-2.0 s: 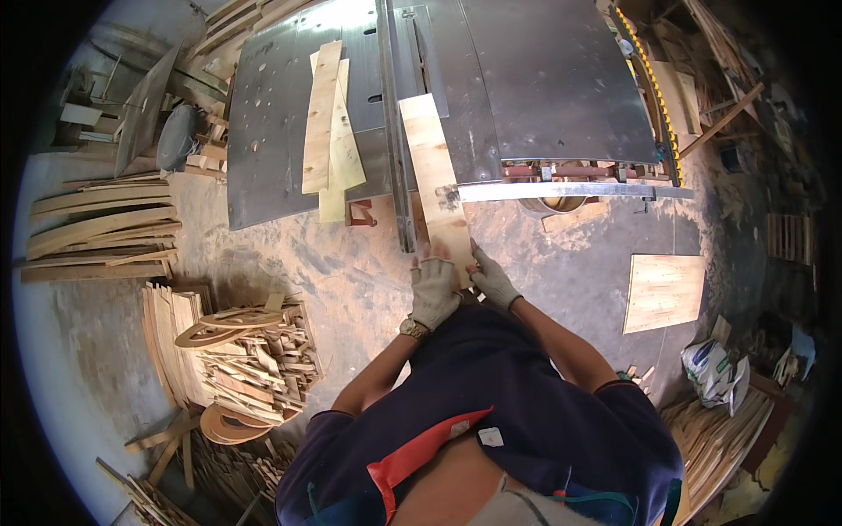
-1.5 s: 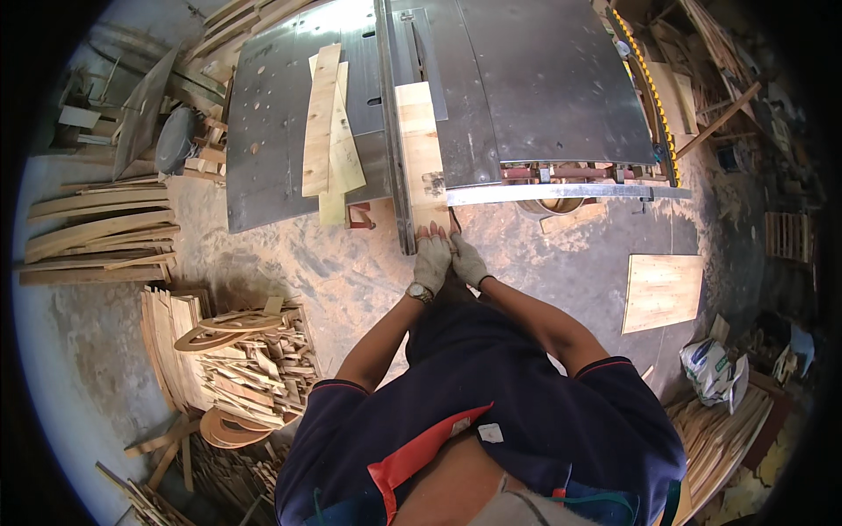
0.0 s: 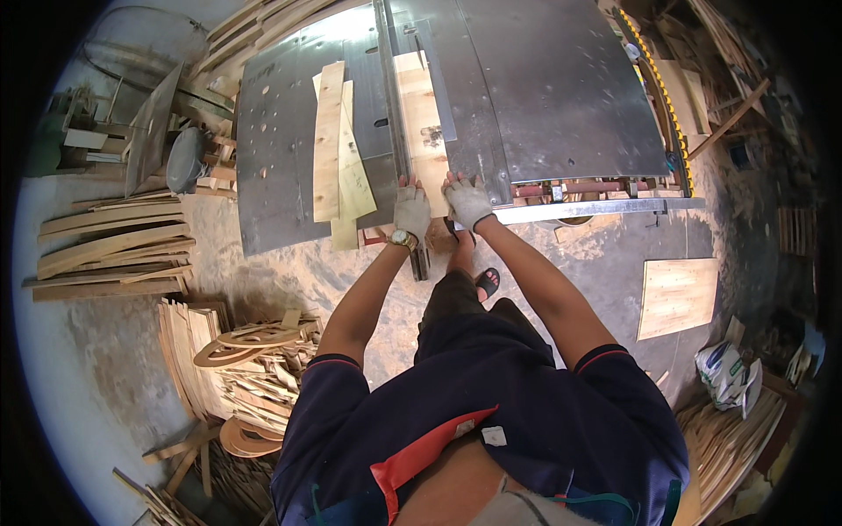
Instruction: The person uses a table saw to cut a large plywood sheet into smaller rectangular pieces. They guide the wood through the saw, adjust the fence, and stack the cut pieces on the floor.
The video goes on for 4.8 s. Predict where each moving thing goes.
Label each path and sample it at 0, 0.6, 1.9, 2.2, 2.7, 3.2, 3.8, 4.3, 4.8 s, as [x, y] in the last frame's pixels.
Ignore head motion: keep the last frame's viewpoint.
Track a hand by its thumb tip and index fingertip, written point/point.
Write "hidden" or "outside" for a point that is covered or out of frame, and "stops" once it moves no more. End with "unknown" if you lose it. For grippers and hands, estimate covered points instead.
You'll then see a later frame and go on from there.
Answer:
narrow plywood board: [421, 131] [419, 110] [409, 69] [407, 60] [404, 48] [404, 43] [403, 18] [405, 5] [406, 4]
thin wood offcut strip: hidden hidden hidden hidden hidden hidden [422, 37] [422, 37] [454, 36]
left hand: [423, 205]/[419, 188] [419, 173]/[412, 159] [407, 125]/[402, 112] [405, 115]/[400, 100] [405, 103]/[398, 87] [404, 95]/[397, 78] [399, 46]/[397, 37] [408, 28]/[402, 15] [406, 23]/[398, 12]
right hand: [454, 205]/[446, 183] [505, 181]/[525, 150] [505, 169]/[522, 139] [507, 171]/[524, 143] [510, 177]/[527, 147] unknown

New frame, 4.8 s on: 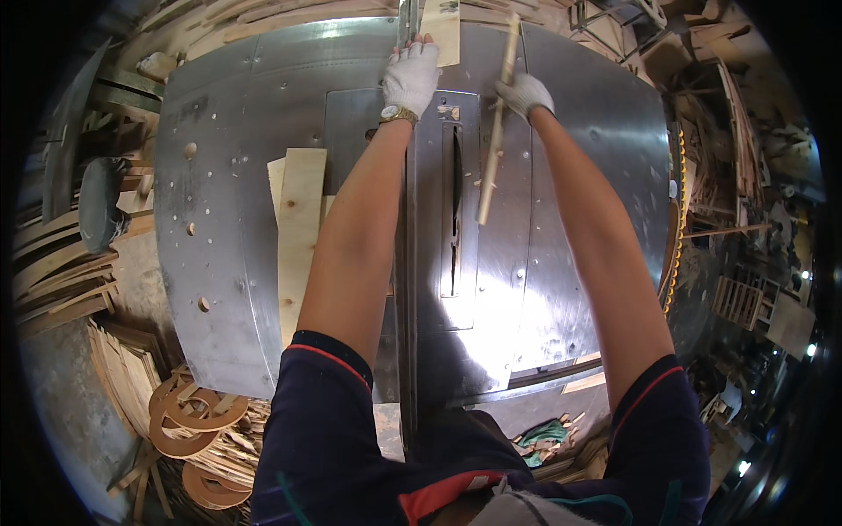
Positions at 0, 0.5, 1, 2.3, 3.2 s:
narrow plywood board: [439, 24] [363, 123] [275, 263] [234, 278] [234, 278]
thin wood offcut strip: [499, 118] [579, 295] [578, 360] hidden hidden
long metal saw fence: [408, 197] [408, 197] [408, 197] hidden [393, 215]
left hand: [436, 70]/[431, 47] [332, 210]/[334, 199] [284, 359]/[278, 339] [244, 468]/[241, 466] [363, 313]/[320, 286]
right hand: [496, 85]/[511, 94] [584, 287]/[581, 285] [577, 355]/[575, 355] [318, 438]/[315, 425] [410, 346]/[395, 356]

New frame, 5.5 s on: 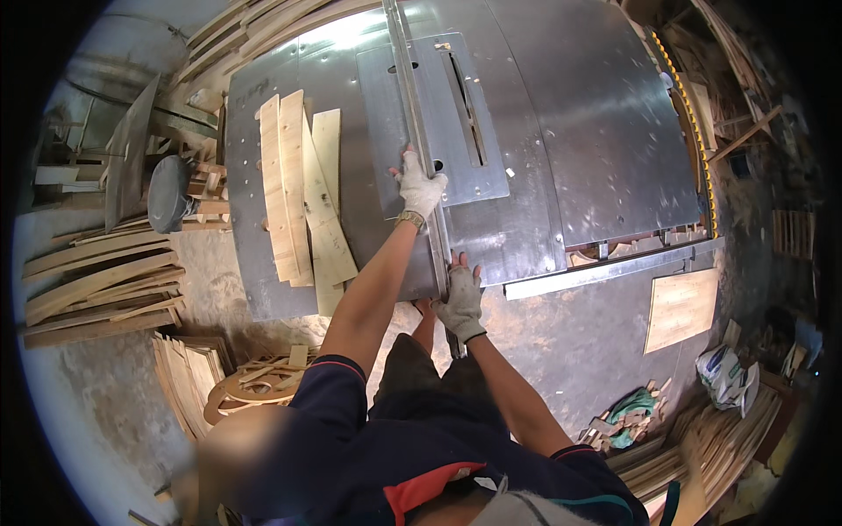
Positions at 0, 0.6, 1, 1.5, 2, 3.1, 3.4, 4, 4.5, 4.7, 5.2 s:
long metal saw fence: [422, 155] [423, 160] [424, 160] [424, 160] [424, 158] [424, 157] [423, 155] [423, 158] [425, 163] [427, 187] [431, 195]
left hand: [440, 178]/[408, 152] [427, 169]/[410, 142] [424, 170]/[409, 142] [425, 170]/[409, 141] [427, 169]/[409, 141] [425, 170]/[408, 140] [427, 168]/[408, 140] [425, 170]/[408, 142] [423, 169]/[405, 141] [437, 181]/[404, 156] [443, 192]/[410, 159]
right hand: [431, 301]/[454, 257] [437, 298]/[458, 255] [438, 301]/[458, 256] [438, 301]/[458, 254] [439, 301]/[459, 255] [437, 300]/[456, 258] [435, 303]/[456, 257] [436, 302]/[457, 258] [436, 303]/[455, 260] [440, 309]/[456, 269] [450, 284]/[465, 254]

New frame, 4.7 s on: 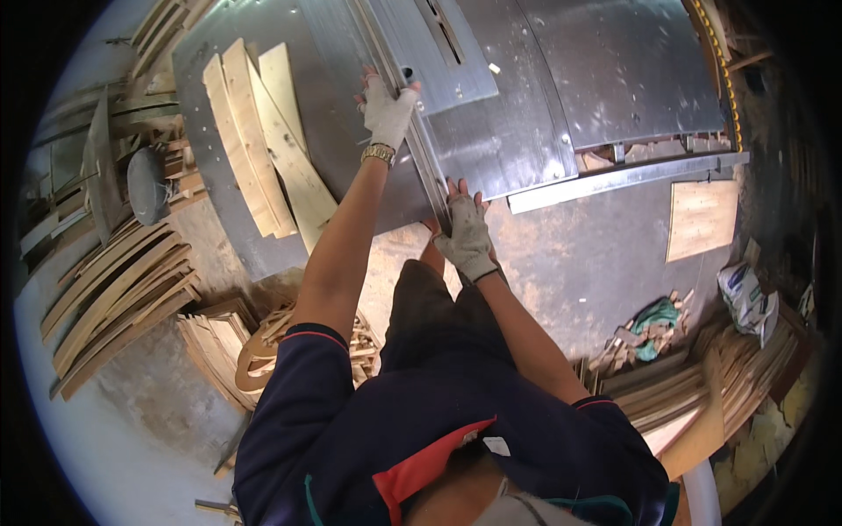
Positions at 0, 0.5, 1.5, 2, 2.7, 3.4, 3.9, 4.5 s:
long metal saw fence: [401, 100] [406, 107] [407, 112] [406, 111] [407, 113] [408, 114] [393, 77] [389, 68]
left hand: [412, 91]/[370, 73] [421, 102]/[376, 74] [423, 104]/[374, 75] [421, 105]/[374, 77] [422, 104]/[373, 75] [419, 103]/[376, 77] [423, 109]/[375, 83] [422, 110]/[381, 81]
right hand: [440, 230]/[450, 184] [444, 203]/[456, 167] [441, 235]/[447, 183] [442, 206]/[456, 163] [436, 236]/[449, 186] stops

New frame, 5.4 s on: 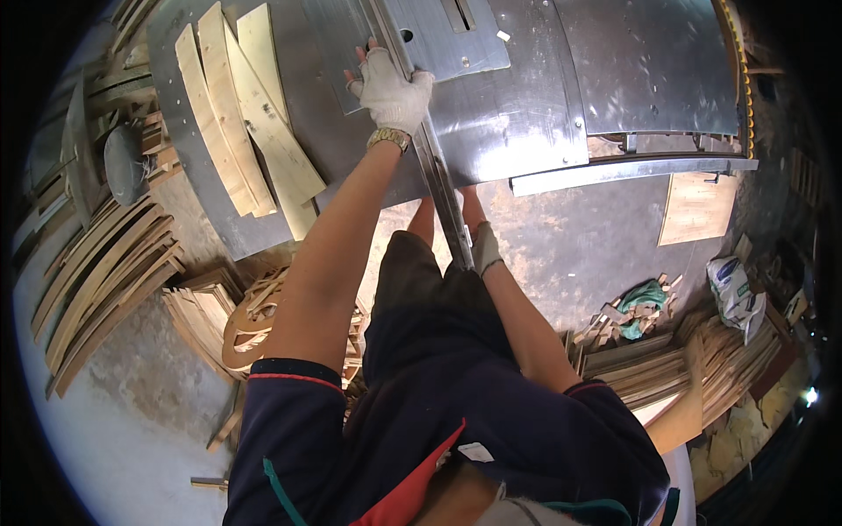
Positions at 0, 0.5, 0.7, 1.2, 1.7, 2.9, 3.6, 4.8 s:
long metal saw fence: [401, 72] [403, 72] [401, 71] [399, 60] [379, 20] [391, 61] [453, 141] hidden
left hand: [419, 73]/[379, 48] [421, 75]/[381, 51] [420, 76]/[380, 50] [419, 76]/[384, 53] [418, 77]/[386, 56] [414, 39]/[370, 25] [498, 188]/[508, 149] [534, 324]/[544, 306]
right hand: [476, 215]/[470, 214] [458, 184]/[442, 185] [455, 180]/[438, 183] [465, 195]/[465, 192] [460, 195]/[463, 184] [486, 206]/[493, 199] [394, 302]/[385, 294] [408, 340]/[404, 330]

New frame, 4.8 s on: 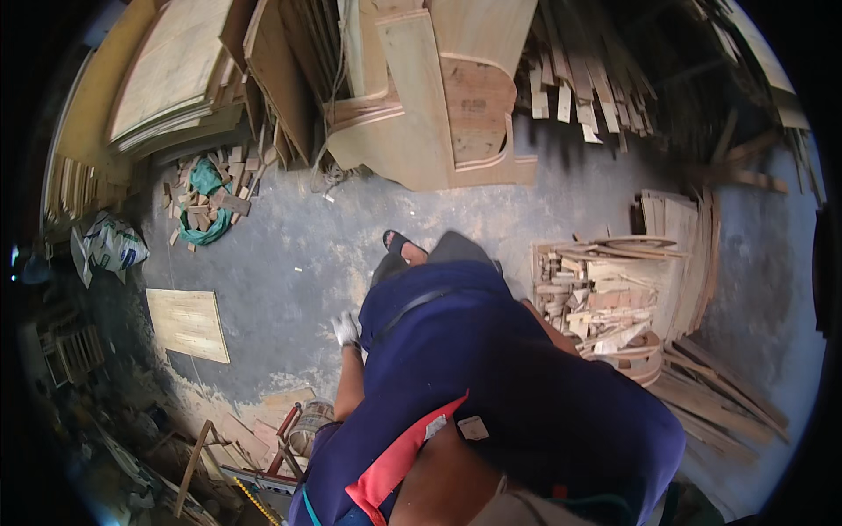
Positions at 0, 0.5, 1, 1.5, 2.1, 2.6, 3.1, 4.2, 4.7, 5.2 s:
bunch of shaped plywood panels: [434, 105] [434, 105] [434, 105] [426, 72] [426, 65] [427, 52] [422, 95] [405, 31] stops
long rectangular plywood sheet: [487, 24] [487, 24] [487, 24] [487, 24] [487, 24] [487, 24] [487, 24] [488, 17] [525, 93] [534, 93]
wide plywood sheet: hidden hidden [349, 38] [349, 38] [349, 38] [349, 38] [349, 38] [406, 53] [431, 62] [439, 120]
left hand: [346, 310]/[335, 314] [349, 319]/[343, 320] [374, 321]/[366, 324] [389, 307]/[379, 312] [398, 303]/[381, 318] [332, 82]/[303, 82] [301, 114]/[348, 110] [381, 11]/[369, 7] [405, 3]/[388, 2] [392, 93]/[386, 87]
right hand: [497, 287]/[498, 290] [487, 244]/[487, 250] [477, 94]/[484, 92] outside [408, 1]/outside [419, 58]/[439, 48] [435, 132]/[442, 105] outside [578, 100]/[571, 87] [501, 29]/[499, 16]

